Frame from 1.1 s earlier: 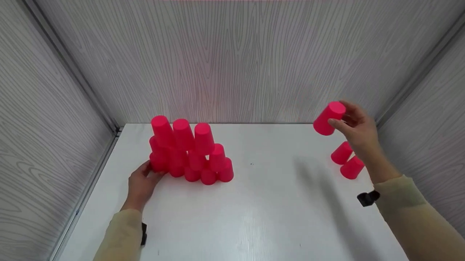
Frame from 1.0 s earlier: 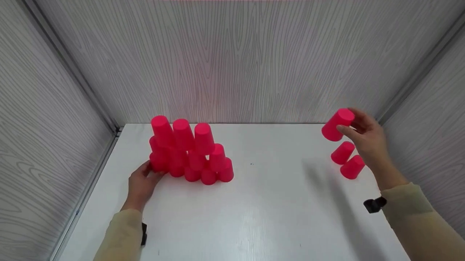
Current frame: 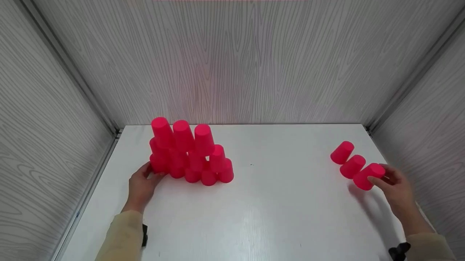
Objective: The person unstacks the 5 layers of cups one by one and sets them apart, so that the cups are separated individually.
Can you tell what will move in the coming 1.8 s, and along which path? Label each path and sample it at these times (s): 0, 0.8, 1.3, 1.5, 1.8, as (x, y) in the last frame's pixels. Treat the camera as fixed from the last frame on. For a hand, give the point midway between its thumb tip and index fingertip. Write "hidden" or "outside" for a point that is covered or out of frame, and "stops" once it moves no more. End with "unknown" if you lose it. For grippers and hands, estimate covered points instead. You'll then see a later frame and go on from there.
right hand: (369, 167) (366, 174) (366, 172) (369, 164) (360, 140)

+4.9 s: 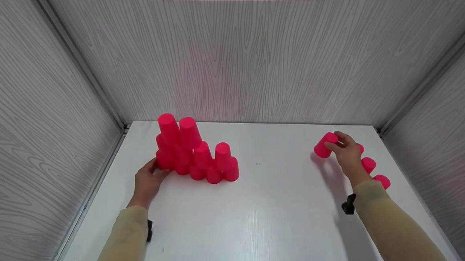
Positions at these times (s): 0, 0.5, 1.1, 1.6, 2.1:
right hand: (327, 133) (328, 139) (330, 139) (323, 120) (261, 108)

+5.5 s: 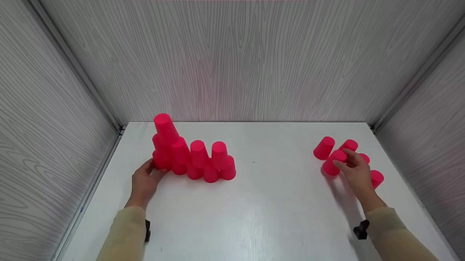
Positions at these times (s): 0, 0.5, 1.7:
right hand: (336, 151) (334, 152) (304, 117)

